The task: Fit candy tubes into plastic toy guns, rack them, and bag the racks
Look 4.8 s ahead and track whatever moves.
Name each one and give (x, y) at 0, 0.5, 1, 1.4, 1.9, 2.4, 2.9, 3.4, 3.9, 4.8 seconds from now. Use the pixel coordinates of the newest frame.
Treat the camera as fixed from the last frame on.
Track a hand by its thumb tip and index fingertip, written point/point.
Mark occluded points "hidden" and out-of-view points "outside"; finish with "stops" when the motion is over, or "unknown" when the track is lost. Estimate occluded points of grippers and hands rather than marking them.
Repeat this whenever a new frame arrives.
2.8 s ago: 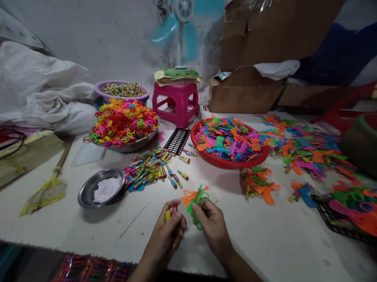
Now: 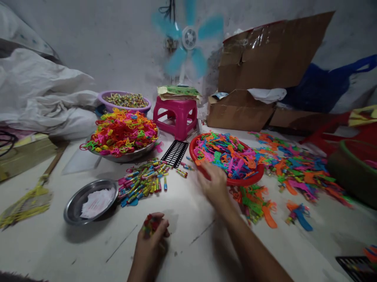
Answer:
orange and pink toy gun: (204, 169) (206, 175) (193, 217) (189, 220) (186, 227) (230, 216) (270, 232) stops
blue and green toy gun: hidden hidden (214, 169) (214, 169) (214, 169) (214, 169) (208, 173) (180, 189) (176, 226) (178, 219)
bunch of candy tubes: (151, 225) (158, 240) (168, 236) (166, 241) (163, 245) (159, 226) (164, 234) (158, 226) (154, 228) (161, 230)
left hand: (166, 220)/(163, 216) (171, 236)/(166, 225) (180, 232)/(178, 229) (182, 239)/(180, 235) (180, 241)/(178, 243) (173, 221)/(173, 229) (175, 230)/(174, 224) (169, 222)/(167, 219) (165, 223)/(164, 222) (169, 224)/(170, 221)
right hand: (197, 175)/(197, 166) (204, 166)/(206, 165) (195, 209)/(196, 213) (190, 214)/(192, 219) (189, 223)/(190, 224) (234, 211)/(230, 206) (203, 175)/(204, 166) (180, 192)/(183, 182) (189, 228)/(180, 216) (181, 223)/(183, 238)

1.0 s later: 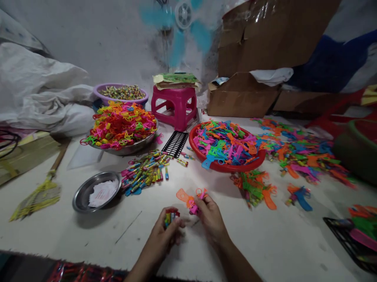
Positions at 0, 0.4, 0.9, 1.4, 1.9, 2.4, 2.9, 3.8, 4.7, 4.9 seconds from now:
orange and pink toy gun: (191, 201) (187, 203) (184, 210) (227, 198) (265, 212) stops
blue and green toy gun: (213, 156) (213, 156) (213, 156) (213, 156) (207, 160) (180, 176) (177, 210) (176, 202) (255, 190) (255, 190)
green and blue toy gun: hidden hidden hidden hidden hidden hidden hidden hidden (216, 145) (205, 147)
bunch of candy tubes: (170, 219) (168, 223) (165, 227) (161, 210) (167, 218) (161, 210) (157, 213) (163, 214) (167, 222) (168, 221)
left hand: (181, 215)/(179, 212) (183, 221)/(181, 217) (181, 223)/(180, 225) (174, 206)/(174, 213) (177, 213)/(176, 209) (170, 206)/(170, 204) (167, 207)/(167, 208) (170, 208)/(172, 206) (170, 224)/(171, 212) (171, 223)/(172, 212)
right hand: (195, 195)/(196, 198) (189, 199)/(192, 204) (188, 207)/(190, 207) (233, 194)/(229, 190) (203, 162)/(204, 153) (181, 180)/(184, 170) (190, 212)/(182, 201) (182, 208)/(185, 220) (212, 150)/(218, 143) (202, 151)/(201, 141)

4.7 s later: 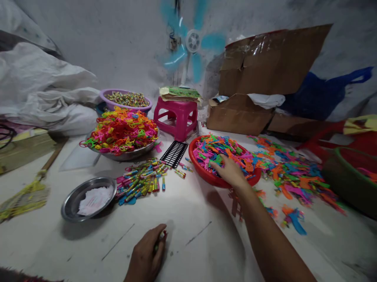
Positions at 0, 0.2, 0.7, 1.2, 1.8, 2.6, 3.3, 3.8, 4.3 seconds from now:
green and blue toy gun: (217, 161) (205, 161) (183, 205) (178, 225) (172, 220) (182, 221) (226, 201) (232, 208) (232, 208)
pink and green toy gun: hidden hidden (170, 211) (170, 211) (170, 211) (170, 211) (170, 211) (176, 205) (179, 217)
bunch of candy tubes: (161, 237) (162, 236) (158, 224) (161, 228) (153, 232) (165, 231) (149, 246) (147, 224) (162, 245)
left hand: (164, 240)/(166, 227) (165, 239)/(167, 226) (166, 222)/(167, 216) (171, 223)/(168, 217) (161, 217)/(159, 212) (173, 228)/(174, 228) (161, 223)/(162, 219) (160, 220)/(154, 206) (169, 222)/(177, 228)
right hand: (212, 165)/(218, 158) (202, 164)/(202, 154) (183, 214)/(179, 195) (174, 236)/(172, 213) (182, 231)/(176, 222) (176, 220)/(176, 229) (224, 200)/(223, 198) (179, 198)/(178, 205) (179, 218)/(175, 216)

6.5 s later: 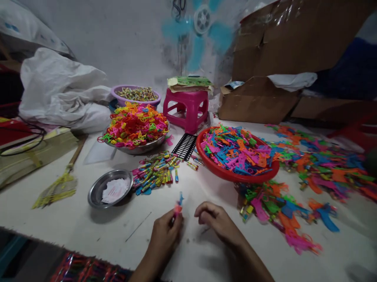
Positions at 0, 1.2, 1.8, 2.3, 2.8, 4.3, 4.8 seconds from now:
red plastic basin: (237, 156) (237, 156) (237, 156) (236, 157) (257, 164) (252, 143) (252, 143)
pink and blue toy gun: (178, 206) (191, 204) (210, 202) hidden hidden hidden hidden
bunch of candy tubes: (173, 219) (181, 215) (201, 221) hidden hidden hidden hidden
left hand: (182, 213)/(184, 212) (185, 217)/(185, 211) (195, 226)/(197, 211) (194, 184)/(197, 174) (200, 166)/(202, 159) (199, 199)/(200, 186) (186, 199)/(190, 189)
right hand: (197, 210)/(197, 215) (193, 210)/(191, 218) (215, 210)/(214, 220) (273, 158)/(269, 159) (298, 146)/(301, 141) (283, 141)/(278, 138) (217, 161)/(214, 156)

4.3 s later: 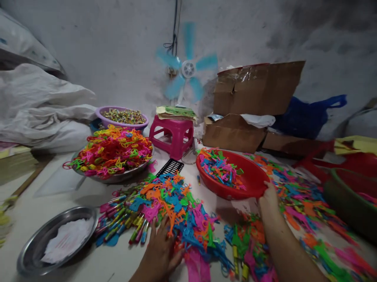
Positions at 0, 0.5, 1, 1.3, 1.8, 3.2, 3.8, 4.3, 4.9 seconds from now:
pink and blue toy gun: hidden hidden hidden (201, 262) outside outside outside (268, 269) hidden
blue-capped candy tube: hidden hidden (200, 185) outside hidden outside outside hidden hidden
bunch of candy tubes: hidden hidden hidden hidden hidden hidden hidden (138, 224) outside
pile of candy-loaded toy guns: (250, 247) (250, 247) (250, 247) (250, 247) (250, 247) (250, 247) (250, 247) (258, 259) (283, 266)
left hand: (178, 246)/(181, 227) (163, 249)/(169, 233) outside/(195, 263) outside unknown
right hand: (258, 175)/(254, 171) (199, 193)/(197, 187) (202, 193)/(199, 193) outside outside outside outside (257, 259)/(273, 252) outside

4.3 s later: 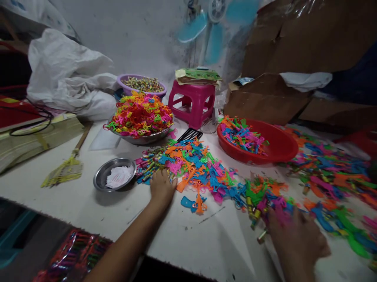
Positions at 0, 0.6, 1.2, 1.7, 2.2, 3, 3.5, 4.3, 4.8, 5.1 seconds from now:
blue and orange toy gun: (194, 204) (194, 204) (194, 204) (194, 202) (200, 208) (204, 216) (212, 219) (217, 211) hidden hidden
blue toy gun: hidden hidden hidden hidden hidden hidden hidden hidden (217, 187) (206, 200)
bunch of candy tubes: (166, 173) (185, 240) (185, 222) (173, 209) (196, 222) (183, 211) (188, 216) (197, 227) (196, 214) (184, 201)
pile of candy-loaded toy guns: (271, 205) (299, 204) stops
left hand: (174, 176)/(168, 171) (188, 250)/(195, 216) (199, 244)/(199, 237) (180, 206)/(183, 210) (198, 222)/(198, 219) (194, 211)/(192, 226) (197, 215)/(196, 223) (208, 226)/(208, 219) (200, 211)/(201, 208) (191, 199)/(190, 195)
right hand: (269, 206)/(287, 204) (206, 248)/(201, 215) (191, 224)/(184, 213) (196, 211)/(194, 219) (205, 203)/(209, 205) (221, 222)/(206, 203) (210, 219)/(207, 217) (211, 210)/(208, 214) (219, 188)/(222, 178) (217, 197)/(213, 195)

